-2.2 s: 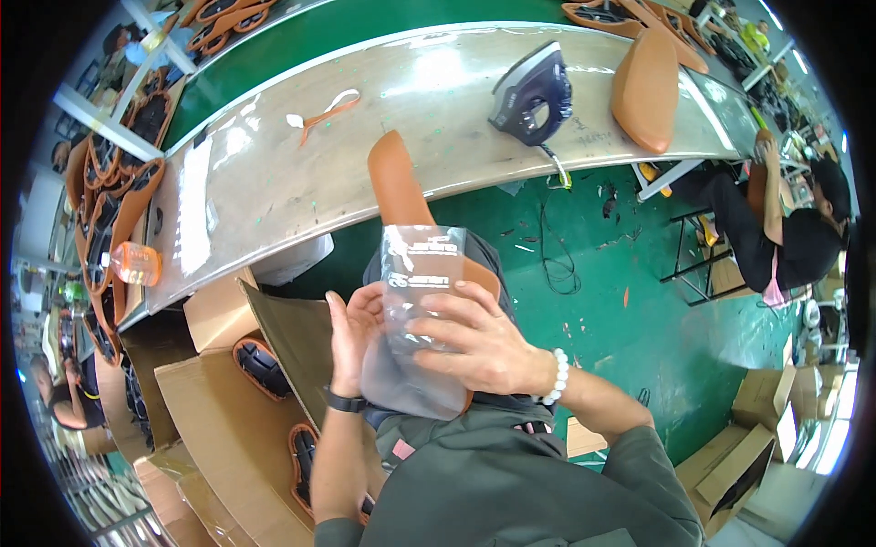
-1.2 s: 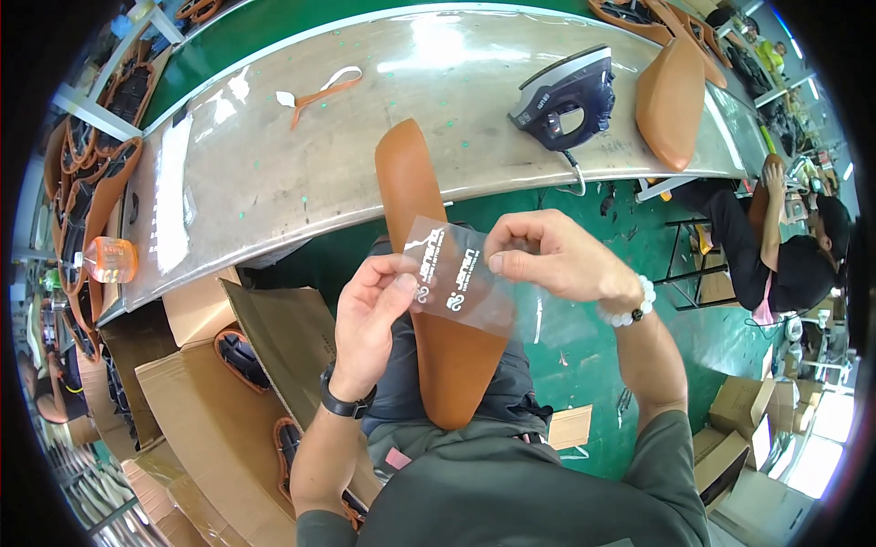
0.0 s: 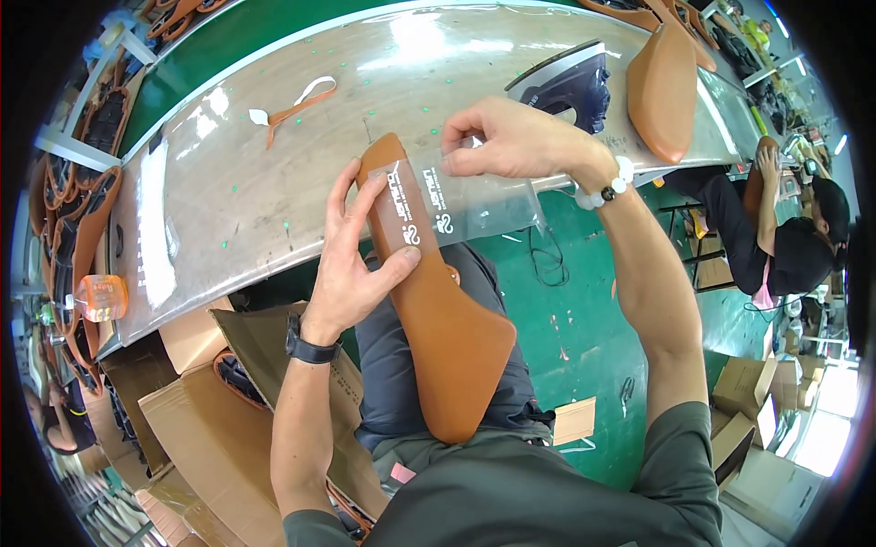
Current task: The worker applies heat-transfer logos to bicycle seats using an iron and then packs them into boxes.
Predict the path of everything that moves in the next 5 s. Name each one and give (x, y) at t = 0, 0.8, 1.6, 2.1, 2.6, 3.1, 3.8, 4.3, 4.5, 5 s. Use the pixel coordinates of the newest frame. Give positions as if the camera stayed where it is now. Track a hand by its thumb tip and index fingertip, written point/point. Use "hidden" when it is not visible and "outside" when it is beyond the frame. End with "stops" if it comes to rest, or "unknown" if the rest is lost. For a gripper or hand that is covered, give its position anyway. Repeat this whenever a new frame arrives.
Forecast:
dark blue clothes iron: (565, 90) (559, 96) (538, 193) (531, 188) (518, 172) (501, 142) (503, 110) (566, 119) stops
clear logo transfer sheet: (458, 202) (436, 212) (427, 209) (423, 204) (424, 201) (435, 209) (441, 211) (444, 211) (451, 207) (507, 216)
left hand: (413, 256)/(382, 175) (419, 257)/(385, 177) (418, 253)/(390, 172) (428, 257)/(397, 171) (429, 257)/(399, 170) (430, 257)/(400, 172) (431, 254)/(376, 164) (392, 179)/(387, 175) (396, 189)/(389, 180) (466, 271)/(386, 217)
right hand: (452, 169)/(456, 162) (567, 113)/(576, 113) (556, 252)/(586, 195) (551, 261)/(570, 206) (536, 236)/(559, 179) (528, 197)/(548, 137) (503, 175)/(535, 108) (571, 135)/(580, 138) (552, 185)/(584, 163) (552, 247)/(555, 237)

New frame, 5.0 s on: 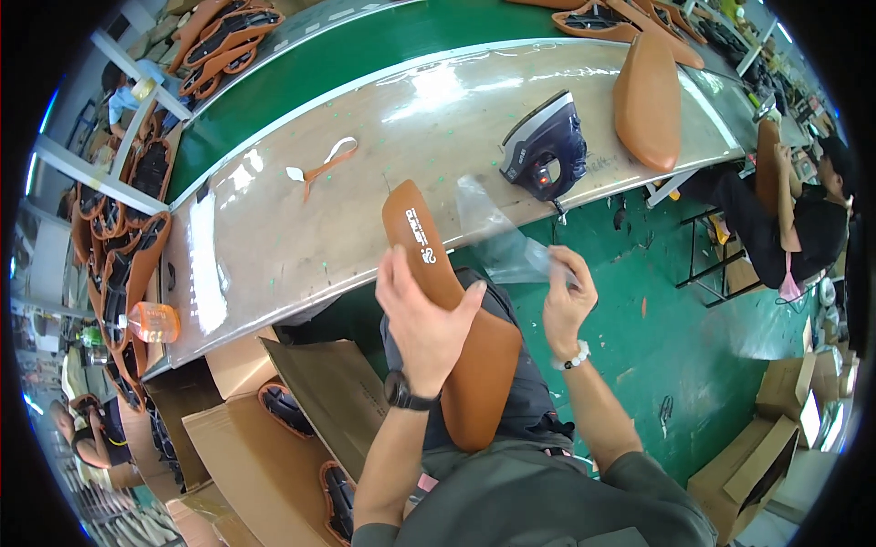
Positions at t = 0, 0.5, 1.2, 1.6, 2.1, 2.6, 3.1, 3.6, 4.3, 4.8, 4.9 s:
brown bicycle seat: (454, 312) (396, 332) (403, 323) stops
clear logo transfer sheet: (506, 243) (501, 341) (507, 310) (560, 274) (571, 154) hidden hidden hidden hidden hidden hidden
clear logo transfer sheet: hidden hidden hidden hidden hidden hidden hidden (209, 266) (359, 375) (404, 330) (416, 328)
left hand: (470, 291)/(399, 250) (361, 292)/(376, 297) (303, 311)/(299, 295) (504, 355)/(479, 300) (300, 334)/(292, 319) (256, 310)/(250, 304) (214, 295)/(206, 296) (220, 295)/(222, 298) (395, 453)/(390, 448) (393, 402)/(382, 361) (384, 396)/(375, 354)
right hand: (550, 266)/(550, 256) (463, 355)/(451, 347) (533, 285)/(506, 282) (587, 228)/(572, 223) (574, 106)/(584, 93) (611, 139)/(608, 125) (537, 317)/(537, 308) (502, 294)/(499, 288) (374, 360)/(355, 364) (417, 322)/(404, 333) (427, 312)/(420, 321)

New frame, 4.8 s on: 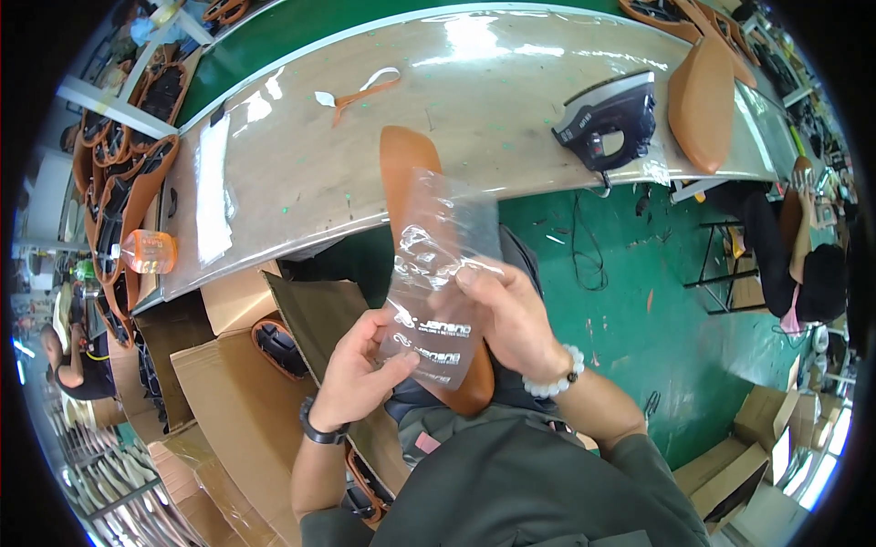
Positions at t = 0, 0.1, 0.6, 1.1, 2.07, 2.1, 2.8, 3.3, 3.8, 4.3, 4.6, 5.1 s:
dark blue clothes iron: (609, 123) (609, 123) (609, 123) (609, 123) (615, 119) (613, 113) (499, 177) (502, 167) (495, 149) (489, 134) (489, 132) (578, 94)
clear logo transfer sheet: (441, 280) (453, 279) (452, 202) (443, 192) (415, 196) stops
left hand: (415, 359)/(407, 311) (406, 351)/(400, 303) (405, 251)/(383, 173) (406, 241)/(390, 165) (411, 241)/(399, 162) (412, 240)/(399, 162) (415, 239)/(406, 162) (415, 242)/(404, 163) (413, 243)/(402, 164) (413, 244)/(394, 155) (412, 245)/(388, 155) (404, 223)/(364, 145)
right hand: (461, 273)/(443, 283) (470, 264)/(460, 273) (467, 203)/(452, 204) (463, 193)/(448, 195) (613, 138)/(623, 146) (617, 134)/(627, 142) (557, 248)/(581, 192) (557, 229)/(578, 173) (534, 195)/(571, 151) (518, 177)/(560, 135) (510, 173)/(555, 136) (576, 104)/(597, 114)

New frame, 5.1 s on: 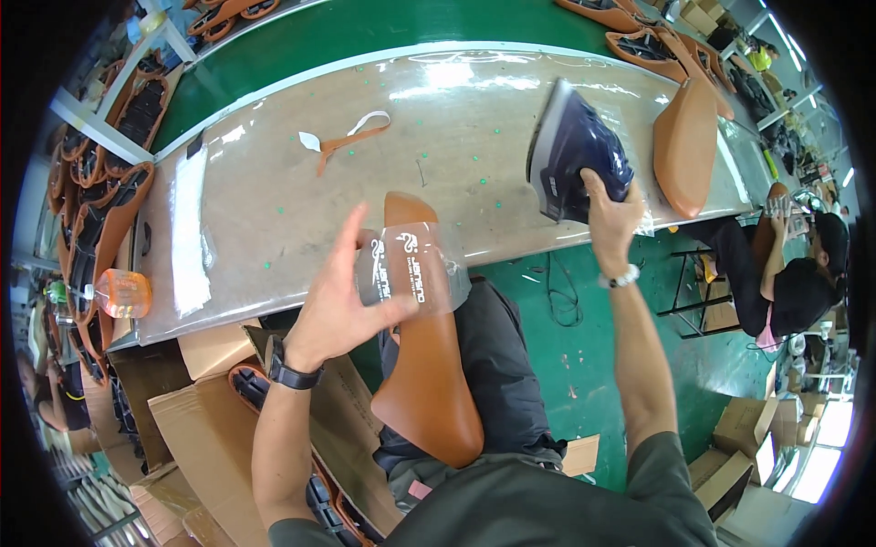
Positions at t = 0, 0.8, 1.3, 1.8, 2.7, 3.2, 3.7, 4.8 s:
brown bicycle seat: (427, 335) (428, 329) (428, 329) (411, 363) (309, 437) (300, 369) (277, 367) (277, 367)
dark blue clothes iron: (578, 156) (580, 182) stops
clear logo transfer sheet: (413, 271) (417, 346) (594, 313) (503, 343) (428, 353) (425, 353) (432, 346) (426, 335)
left hand: (403, 297)/(359, 209) (425, 392)/(448, 389) (379, 397)/(350, 367) (410, 411)/(413, 393) (284, 440)/(288, 429) (299, 400)/(315, 394) (288, 385)/(293, 395) (255, 386)/(258, 396)
right hand: (576, 167)/(594, 176) (452, 347)/(446, 331) (585, 324)/(579, 319) (524, 342)/(517, 339) (449, 345)/(446, 345) (440, 356)/(439, 357) (450, 345)/(450, 344) (436, 342)/(436, 342)

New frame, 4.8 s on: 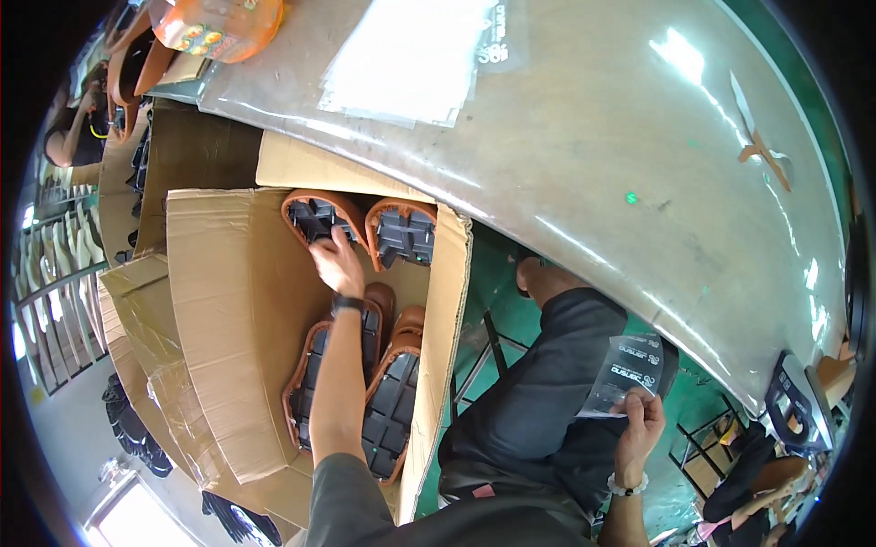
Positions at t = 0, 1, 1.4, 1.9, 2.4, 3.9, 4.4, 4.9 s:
brown bicycle seat: outside outside hidden (546, 322) (641, 433) (699, 487) (699, 487) (697, 479)
clear logo transfer sheet: (626, 376) (615, 393) (617, 394) (755, 441) (711, 446) (715, 496) (697, 482) (747, 428)
right hand: (632, 395)/(629, 393) (631, 404)/(627, 402) (628, 407)/(622, 399) (761, 454)/(757, 435) (647, 488)/(649, 482) (733, 494)/(730, 489) (724, 485)/(720, 479) (734, 453)/(742, 436)

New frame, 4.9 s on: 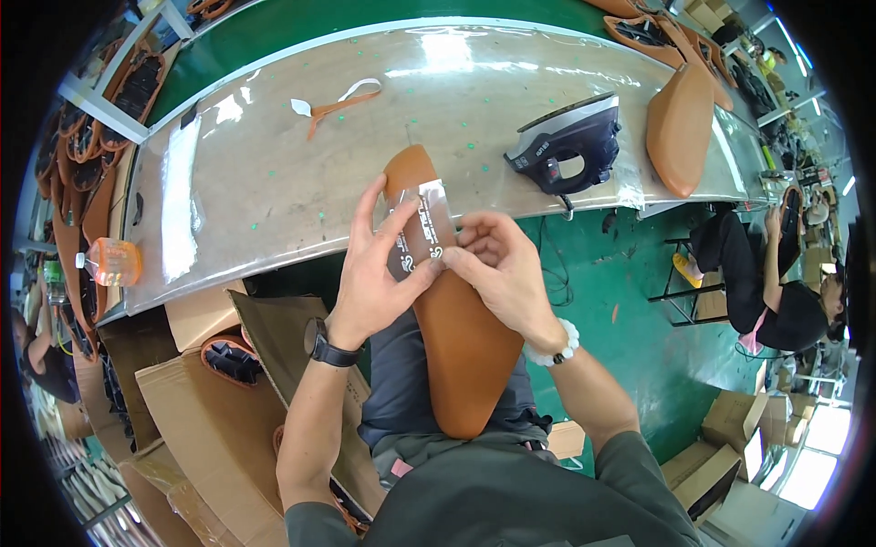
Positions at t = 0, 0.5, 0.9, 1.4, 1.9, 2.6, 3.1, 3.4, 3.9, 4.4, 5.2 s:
dark blue clothes iron: (568, 146) (568, 146) (568, 146) (568, 146) (576, 149) (538, 193) (529, 181) (517, 164) (503, 140) (572, 98) (595, 149)
clear logo transfer sheet: (418, 230) (415, 221) (414, 216) (416, 213) (425, 215) (428, 213) (431, 212) (434, 212) (434, 212) (429, 208) (563, 254)
left hand: (436, 264)/(413, 198) (429, 255)/(405, 188) (431, 256)/(402, 179) (433, 257)/(403, 179) (438, 258)/(414, 182) (444, 260)/(420, 181) (447, 260)/(422, 182) (447, 260)/(424, 181) (448, 260)/(412, 169) (436, 240)/(379, 176) (498, 311)/(418, 255)
right hand: (450, 252)/(455, 236) (464, 313)/(471, 292) (463, 315)/(471, 295) (578, 176)/(605, 167) (585, 184)/(621, 149) (551, 258)/(578, 212) (544, 242)/(567, 194) (539, 219)/(562, 167) (526, 182)/(544, 129) (565, 107)/(596, 103) (613, 263)/(610, 254)

